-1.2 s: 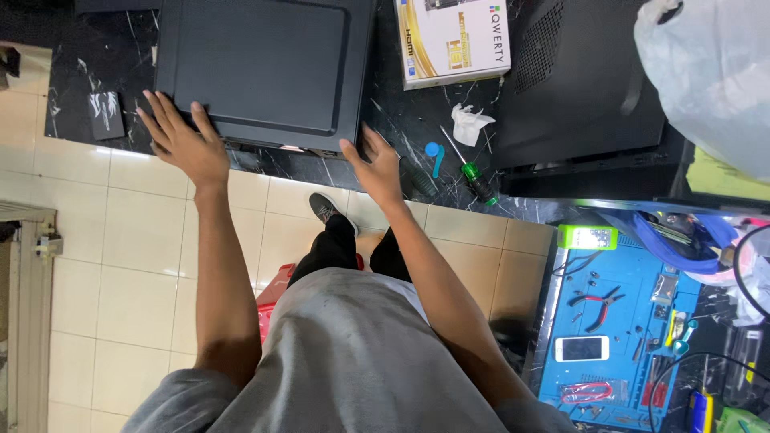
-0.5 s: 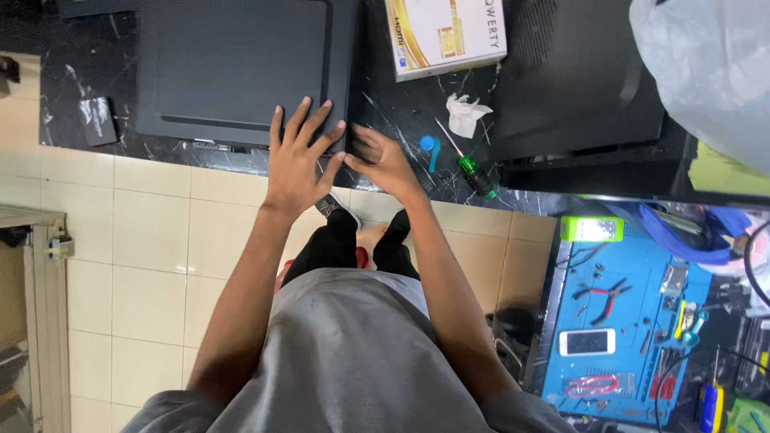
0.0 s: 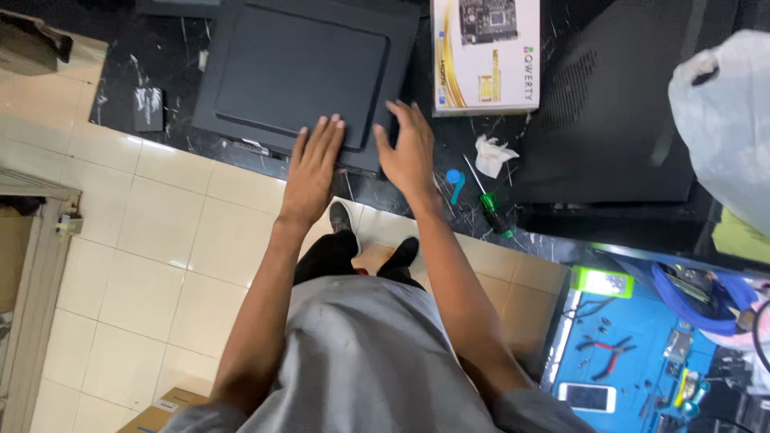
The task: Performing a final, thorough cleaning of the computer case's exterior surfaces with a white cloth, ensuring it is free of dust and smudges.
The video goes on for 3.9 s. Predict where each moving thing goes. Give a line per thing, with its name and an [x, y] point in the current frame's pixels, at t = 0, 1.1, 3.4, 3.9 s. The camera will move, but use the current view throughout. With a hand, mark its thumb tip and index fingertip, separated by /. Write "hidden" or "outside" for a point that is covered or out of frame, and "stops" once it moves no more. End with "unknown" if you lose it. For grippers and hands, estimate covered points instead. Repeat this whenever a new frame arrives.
left hand: [348, 176]/[349, 130] [298, 18]/outside outside outside
right hand: [374, 131]/[386, 103] [316, 58]/[333, 31] outside [312, 2]/outside

